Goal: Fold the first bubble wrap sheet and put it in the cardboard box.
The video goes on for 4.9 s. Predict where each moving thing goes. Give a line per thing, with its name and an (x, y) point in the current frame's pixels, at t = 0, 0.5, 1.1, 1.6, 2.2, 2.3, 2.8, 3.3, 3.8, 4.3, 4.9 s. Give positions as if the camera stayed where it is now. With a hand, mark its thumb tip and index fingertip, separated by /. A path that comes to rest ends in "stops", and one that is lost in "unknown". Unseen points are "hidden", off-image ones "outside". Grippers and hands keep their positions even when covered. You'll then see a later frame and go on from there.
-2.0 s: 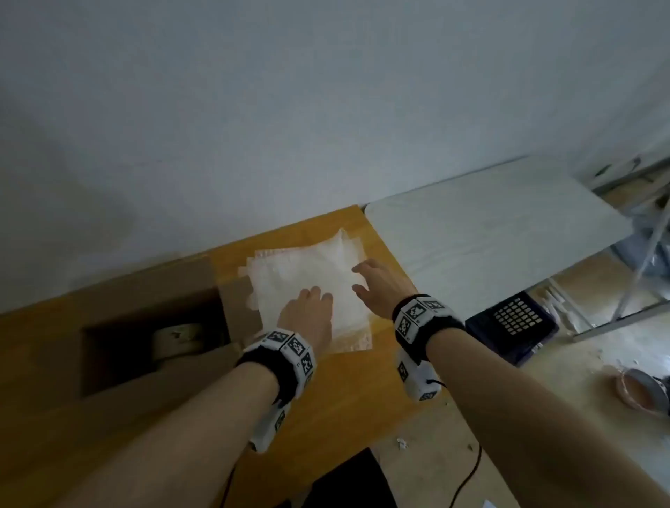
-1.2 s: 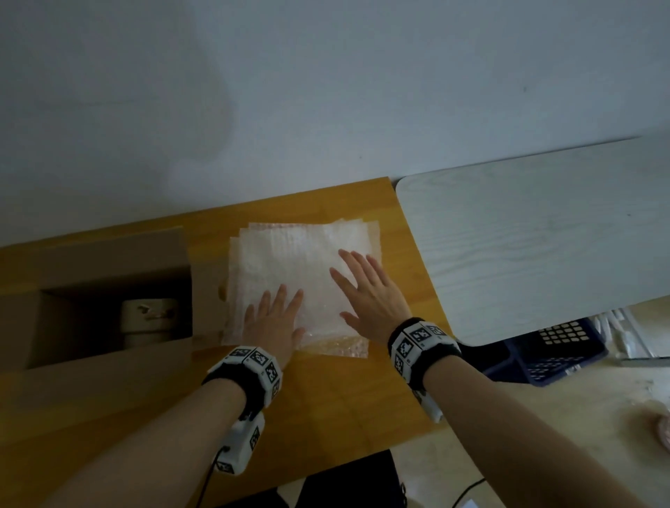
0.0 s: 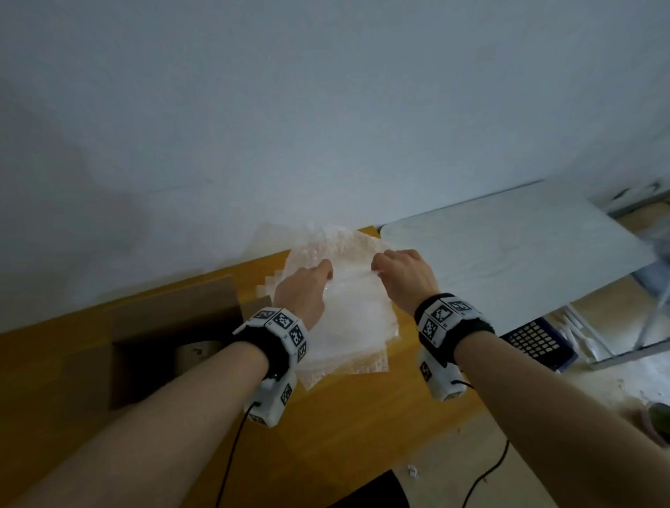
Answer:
clear bubble wrap sheet: (327, 267) (219, 247) (160, 313) (174, 328) (174, 343) (179, 343) (179, 346) (189, 346) (194, 354) (202, 357) (192, 358)
left hand: (306, 285)/(327, 272) (199, 262)/(206, 259) (115, 347)/(136, 332) (143, 365)/(166, 351) (162, 362)/(175, 333) (165, 364)/(175, 335) (171, 364)/(173, 331) (180, 369)/(183, 333) (159, 371)/(167, 350) (169, 362)/(185, 340) (133, 357)/(178, 343)
right hand: (391, 277)/(376, 273) (290, 255)/(278, 250) (208, 320)/(197, 319) (213, 329)/(199, 328) (188, 327)/(203, 331) (197, 332)/(192, 319) (176, 375)/(177, 336) (169, 365)/(178, 338) (209, 362)/(198, 330) (210, 356)/(199, 336) (219, 331)/(190, 333)

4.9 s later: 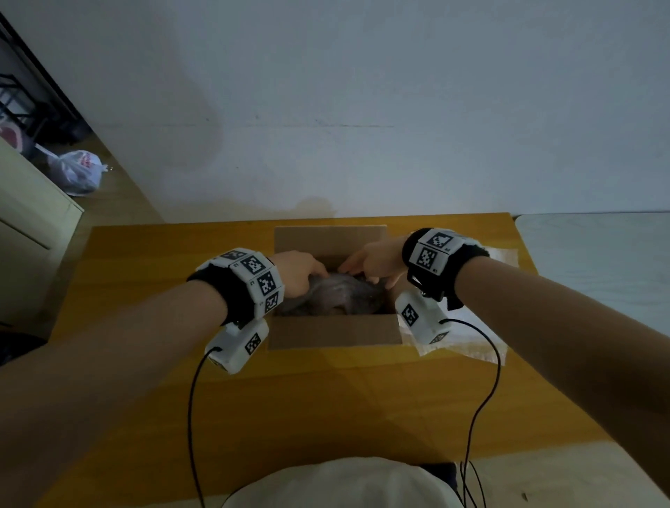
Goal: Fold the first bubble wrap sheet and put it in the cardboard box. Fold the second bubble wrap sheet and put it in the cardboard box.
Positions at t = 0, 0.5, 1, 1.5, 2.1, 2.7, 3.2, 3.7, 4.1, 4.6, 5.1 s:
clear bubble wrap sheet: (476, 314) (476, 314) (476, 314) (476, 314) (476, 314) (476, 314) (476, 314) (480, 288) (515, 263) (483, 176) (382, 186)
left hand: (299, 277)/(329, 276) (313, 282)/(317, 279) (312, 278)/(322, 278) (307, 277)/(304, 281) (431, 264)/(435, 253) (450, 309)/(459, 279) (445, 310)/(443, 288) (450, 298)/(461, 294) (476, 261)/(486, 258) (443, 210)/(451, 202) (366, 207)/(366, 201)
right hand: (379, 277)/(343, 271) (363, 282)/(344, 273) (363, 280)/(346, 274) (358, 276)/(350, 265) (445, 268)/(443, 252) (481, 307)/(480, 280) (470, 315)/(470, 285) (492, 306)/(484, 299) (521, 275)/(515, 270) (496, 193)/(486, 186) (417, 197)/(407, 194)

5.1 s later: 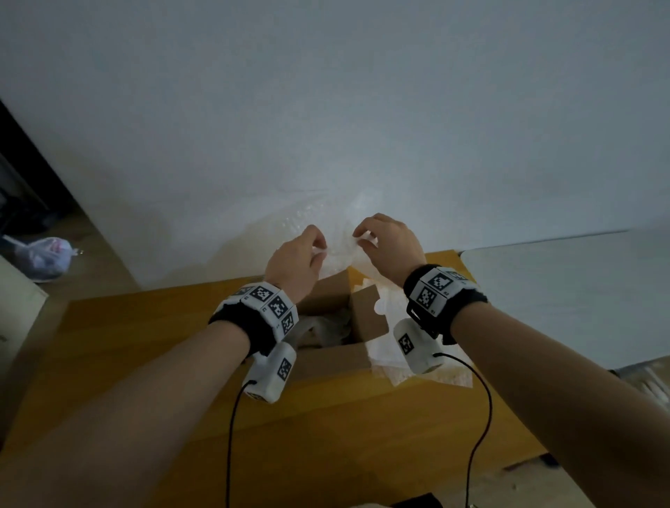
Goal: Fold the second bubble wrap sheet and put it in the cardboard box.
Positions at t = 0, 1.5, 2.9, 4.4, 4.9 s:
clear bubble wrap sheet: (330, 228) (294, 312) (288, 326) (274, 330) (276, 333)
left hand: (323, 248)/(323, 244) (276, 321)/(272, 328) (280, 337)/(268, 355) (279, 341)/(272, 335) (278, 341)/(267, 358)
right hand: (363, 237)/(355, 236) (299, 340)/(286, 334) (296, 300)/(276, 308) (285, 340)/(263, 312) (288, 339)/(273, 323)

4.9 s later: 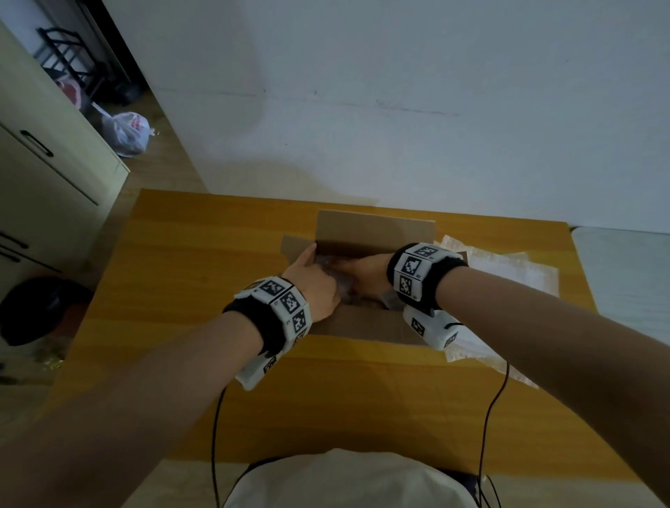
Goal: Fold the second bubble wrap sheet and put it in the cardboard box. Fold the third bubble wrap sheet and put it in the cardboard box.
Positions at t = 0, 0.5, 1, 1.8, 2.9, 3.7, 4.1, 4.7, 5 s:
clear bubble wrap sheet: (337, 277) (352, 283) (349, 281) (344, 277) (344, 277) hidden hidden hidden hidden
clear bubble wrap sheet: (508, 288) (508, 288) (508, 288) (508, 288) (560, 304) (450, 207) (391, 242) (384, 270) (392, 271)
left hand: (339, 288)/(323, 300) (344, 265)/(348, 264) (457, 261)/(464, 250) (477, 325)/(495, 300) (534, 309)/(543, 307) (432, 224)/(432, 223) (366, 265)/(365, 266) (360, 266)/(362, 229) (378, 257)/(384, 249)
right hand: (349, 288)/(335, 263) (383, 269)/(377, 251) (485, 273)/(482, 254) (522, 331)/(523, 302) (602, 318)/(592, 312) (498, 236)/(493, 227) (416, 277)/(415, 266) (396, 297)/(401, 308) (404, 302)/(404, 309)

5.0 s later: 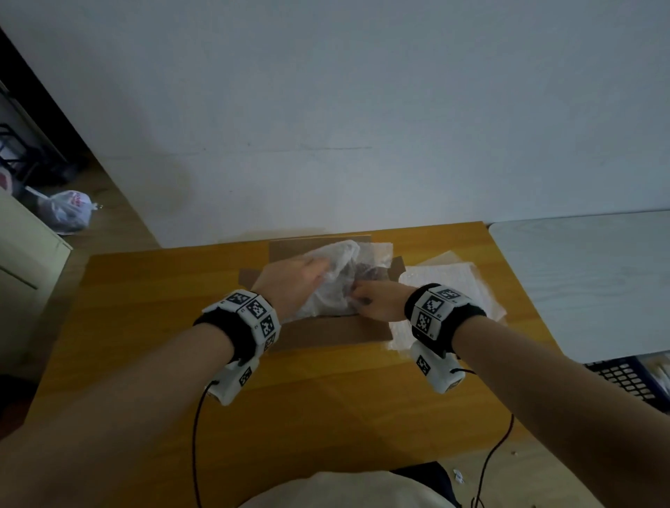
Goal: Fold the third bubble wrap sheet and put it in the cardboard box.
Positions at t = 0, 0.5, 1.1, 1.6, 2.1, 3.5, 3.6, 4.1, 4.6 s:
clear bubble wrap sheet: (337, 277) (355, 276) (337, 288) (345, 287) (355, 286) (355, 288) (355, 287) (355, 291) (354, 294)
left hand: (324, 268)/(329, 262) (357, 299)/(350, 300) (331, 297)/(319, 265) (336, 278)/(339, 267) (354, 296)/(350, 299) (356, 302)/(363, 292) (360, 305)/(366, 296) (362, 308)/(363, 304) (306, 292)/(309, 294)
right hand: (356, 305)/(358, 313) (395, 257)/(380, 230) (365, 277)/(353, 277) (368, 287)/(362, 287) (374, 293)/(360, 267) (365, 293)/(357, 285) (373, 292)/(361, 278) (372, 302)/(363, 295) (370, 300)/(365, 297)

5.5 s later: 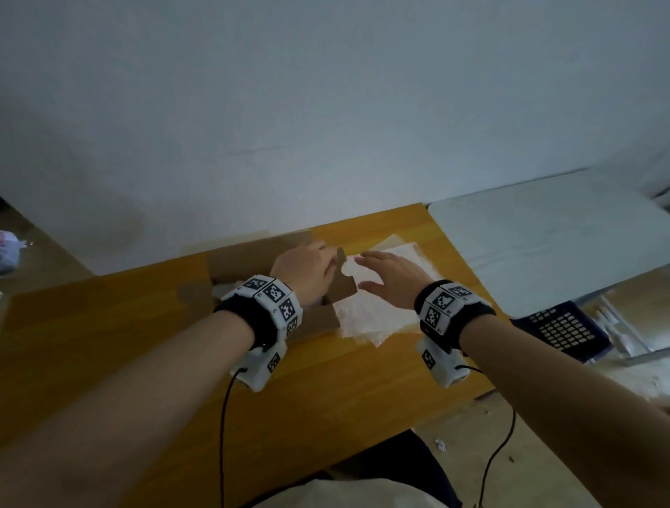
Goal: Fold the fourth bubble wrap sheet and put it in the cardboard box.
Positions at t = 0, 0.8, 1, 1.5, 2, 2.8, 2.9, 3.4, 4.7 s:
clear bubble wrap sheet: (385, 299) (385, 299) (385, 299) (403, 277) (419, 214) (260, 266) (259, 270) (272, 285) (265, 288)
left hand: (336, 259)/(334, 261) (378, 307)/(375, 286) (379, 309)/(372, 290) (384, 283)/(387, 281) (381, 226)/(396, 214) (223, 296)/(236, 288) (226, 304)/(238, 300) (239, 314)/(255, 315) (223, 314)/(241, 307)
right hand: (358, 281)/(354, 254) (421, 308)/(409, 278) (421, 306)/(408, 281) (432, 273)/(427, 270) (459, 216)/(456, 212) (332, 289)/(321, 285) (326, 286)/(315, 285) (309, 298)/(292, 306) (304, 283)/(293, 288)

